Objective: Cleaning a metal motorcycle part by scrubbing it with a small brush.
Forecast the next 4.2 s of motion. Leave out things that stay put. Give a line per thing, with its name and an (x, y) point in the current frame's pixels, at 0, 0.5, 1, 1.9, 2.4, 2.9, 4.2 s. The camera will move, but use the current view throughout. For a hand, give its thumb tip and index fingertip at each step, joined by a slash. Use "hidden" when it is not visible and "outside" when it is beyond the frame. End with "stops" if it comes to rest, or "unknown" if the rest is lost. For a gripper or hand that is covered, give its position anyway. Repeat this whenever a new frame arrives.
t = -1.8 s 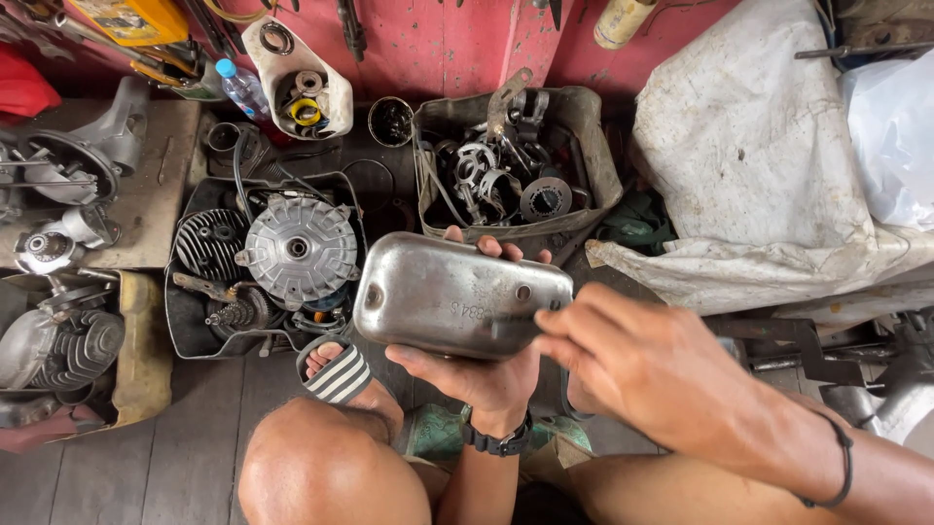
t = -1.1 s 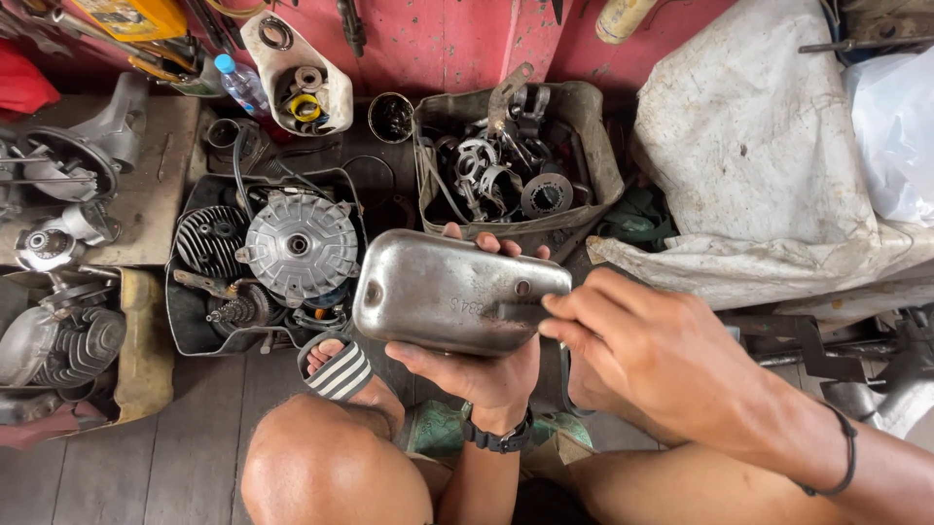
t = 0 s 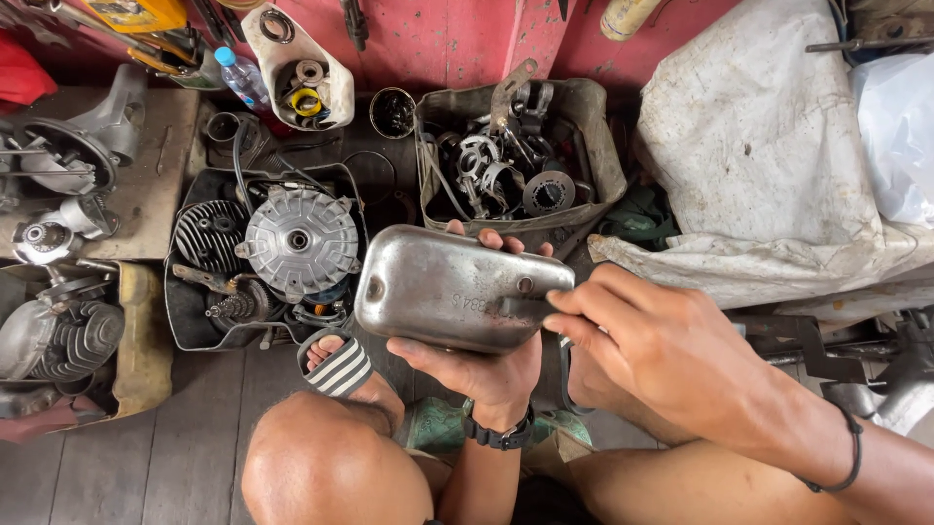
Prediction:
silver metal motorcycle cover: (461, 290) (464, 290) (463, 291) (462, 289) (465, 290) (461, 293) (366, 330)
small black wire brush: (558, 311) (553, 317) (549, 333) (554, 317) (554, 324) (551, 333) (461, 360)
left hand: (386, 350)/(451, 234) (388, 347)/(456, 235) (386, 348)/(454, 237) (387, 348)/(450, 235) (388, 348)/(457, 235) (385, 355)/(453, 239) (293, 416)/(341, 267)
right hand: (557, 331)/(560, 305) (554, 341)/(555, 316) (548, 352)/(546, 329) (556, 339)/(557, 314) (554, 349)/(554, 324) (553, 357)/(554, 332) (460, 391)/(455, 362)

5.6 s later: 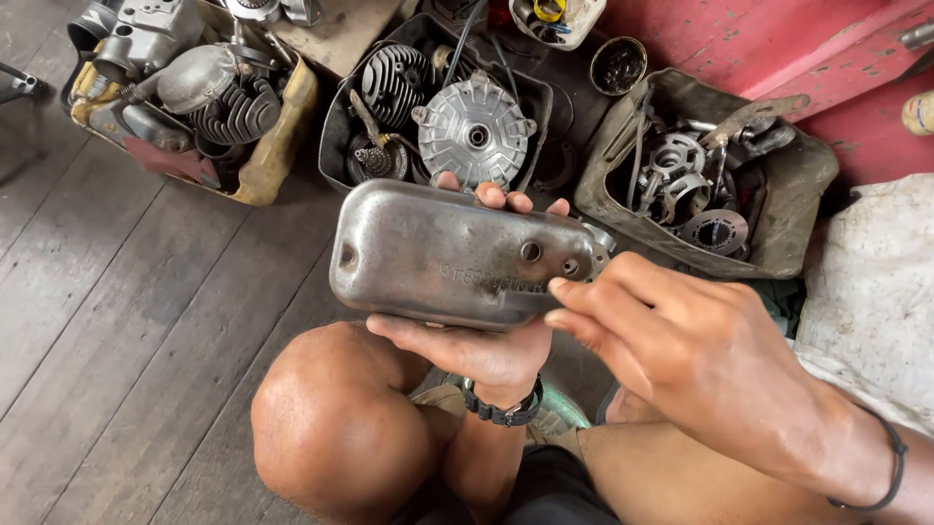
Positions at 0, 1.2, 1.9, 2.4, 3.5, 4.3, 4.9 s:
silver metal motorcycle cover: (464, 258) (493, 261) (619, 282) (755, 313) (829, 338) stops
small black wire brush: (562, 302) (587, 333) (722, 361) (848, 412) (893, 443) (882, 437) (884, 441)
left hand: (360, 326)/(443, 186) (394, 329)/(482, 195) (516, 330)/(628, 215) (658, 334)/(780, 254) (736, 334)/(860, 290) (731, 334)/(857, 282) (724, 343)/(862, 287)
right hand: (558, 328)/(558, 285) (572, 362)/(581, 327) (713, 395)/(732, 358) (838, 435)/(860, 404) (879, 466)/(904, 442) (867, 460)/(892, 435) (879, 462)/(897, 437)

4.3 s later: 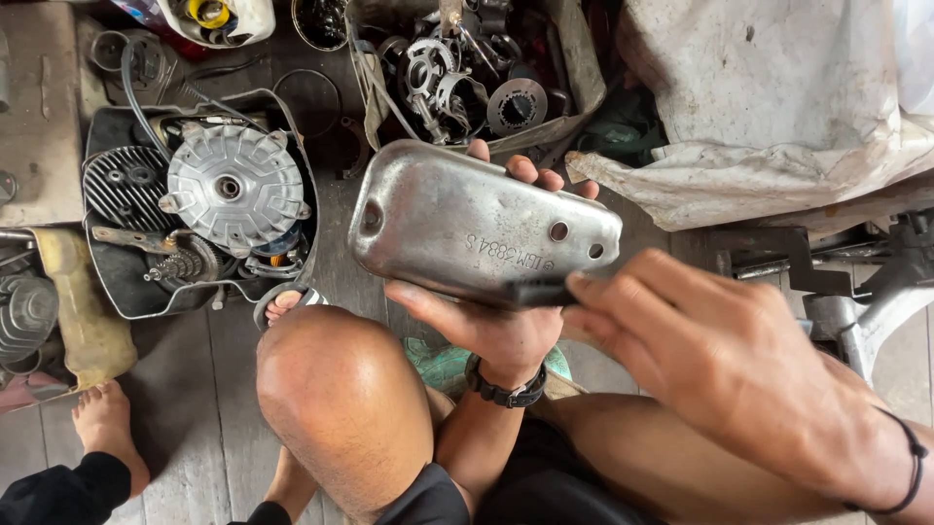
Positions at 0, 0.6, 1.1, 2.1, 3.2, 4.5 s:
silver metal motorcycle cover: (479, 226) (480, 231) (472, 236) (450, 241) (448, 246) (478, 230)
small black wire brush: (576, 295) (575, 301) (571, 306) (567, 294) (567, 309) (659, 257)
left hand: (388, 294)/(477, 153) (385, 308)/(479, 157) (382, 311)/(473, 162) (356, 311)/(438, 172) (362, 326)/(433, 172) (404, 305)/(474, 159)
right hand: (572, 328)/(585, 287) (579, 325)/(584, 288) (570, 330)/(576, 293) (562, 323)/(594, 305) (552, 338)/(567, 306) (568, 301)/(571, 275)

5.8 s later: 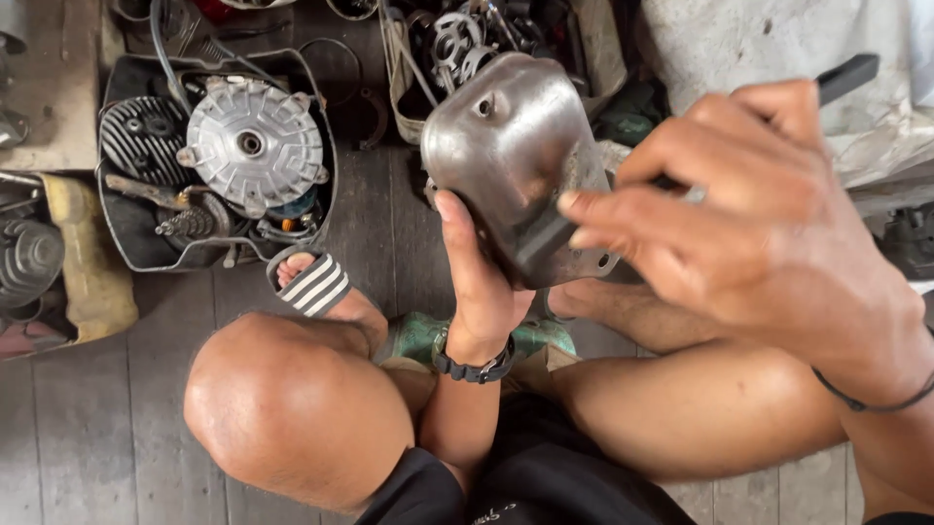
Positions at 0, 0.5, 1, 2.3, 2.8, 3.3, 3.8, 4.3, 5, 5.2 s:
silver metal motorcycle cover: (518, 168) (482, 223) (500, 244) (582, 314) (569, 209) (530, 132) (540, 125) (532, 117) (536, 129) (532, 130)
small black wire brush: (683, 178) (628, 262) (657, 355) (773, 381) (781, 196) (701, 85) (665, 136) (627, 216) (625, 230) (626, 225)
left hand: (438, 199)/(523, 139) (385, 261)/(456, 181) (397, 284)/(497, 198) (519, 260)/(628, 318) (556, 101)/(626, 238) (492, 24)/(578, 139) (503, 31)/(582, 150) (500, 14)/(581, 81) (503, 29)/(530, 46) (500, 30)/(536, 44)
right hand: (588, 187)/(577, 210) (514, 302)/(530, 279) (517, 397)/(528, 369) (627, 414)/(620, 379) (616, 211)/(603, 222) (561, 124)/(606, 109) (559, 205)/(562, 153) (549, 241)/(546, 215) (550, 246)/(544, 233) (552, 255)/(552, 235)

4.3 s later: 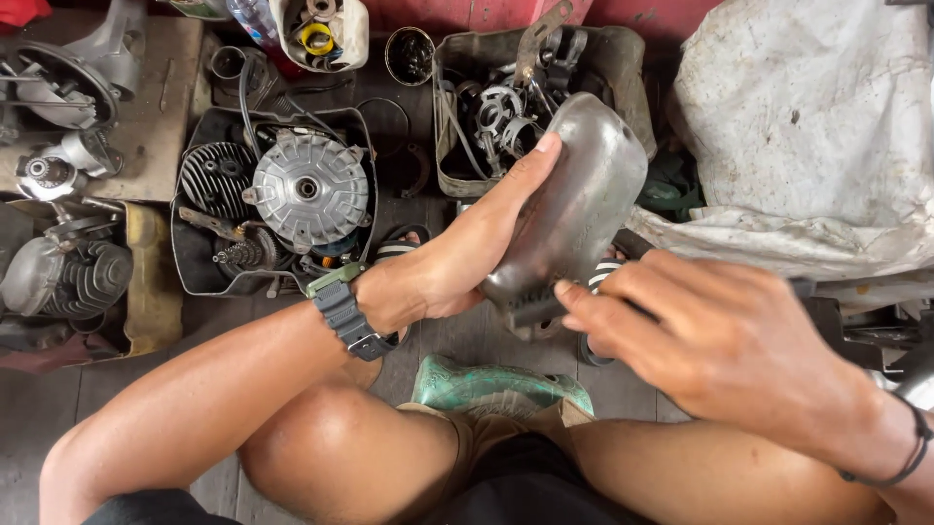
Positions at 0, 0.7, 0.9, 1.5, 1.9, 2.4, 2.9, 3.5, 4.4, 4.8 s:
silver metal motorcycle cover: (569, 211) (572, 221) (569, 221) (575, 229) (579, 235) (580, 232) (582, 239) (585, 241) stops
small black wire brush: (649, 306) (648, 318) (649, 313) (670, 298) (675, 287) (674, 257) (663, 286) (692, 259) (717, 238) (676, 281)
left hand: (549, 138)/(613, 180) (552, 153)/(570, 146) (549, 153)/(575, 144) (558, 157)/(624, 230) (568, 162)/(629, 224) (568, 161)/(630, 217) (575, 170)/(628, 231) (582, 168)/(630, 260) (584, 178)/(631, 215) (588, 185)/(627, 273)
right hand: (578, 320)/(577, 298) (579, 325)/(575, 313) (581, 332)/(581, 315) (572, 328)/(577, 308) (578, 331)/(579, 296) (589, 316)/(645, 241) (565, 333)/(641, 285) (576, 295)/(666, 252) (601, 276)/(698, 240) (576, 316)/(649, 262)

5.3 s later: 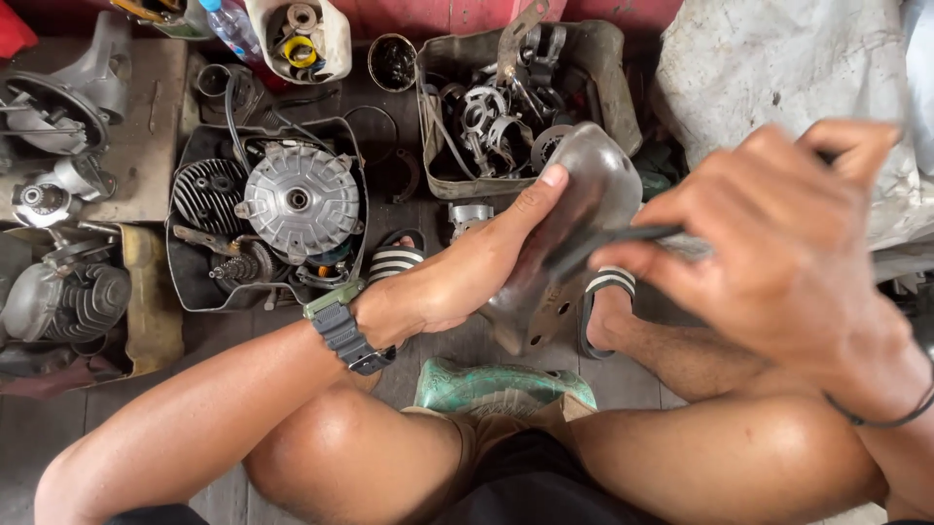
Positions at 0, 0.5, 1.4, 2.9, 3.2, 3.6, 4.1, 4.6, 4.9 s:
silver metal motorcycle cover: (565, 233) (568, 226) (569, 215) (570, 206) (568, 199) (570, 195) (569, 194) (580, 216) (579, 217)
small black wire brush: (689, 225) (673, 251) (659, 248) (612, 274) (601, 275) (620, 246) (615, 252) (702, 215) (694, 219)
left hand: (564, 170)/(616, 240) (561, 156)/(603, 258) (555, 149)/(596, 257) (571, 185)/(569, 176) (564, 171)/(564, 166) (565, 167)/(564, 167) (564, 167)/(567, 169) (588, 183)/(598, 185) (588, 185)/(598, 191)
right hand: (589, 258)/(659, 224) (579, 278)/(614, 235) (564, 284)/(594, 241) (594, 298)/(611, 268) (594, 290)/(619, 277) (603, 265)/(646, 262) (601, 270)/(629, 256) (610, 227)/(620, 244) (596, 233)/(630, 247)

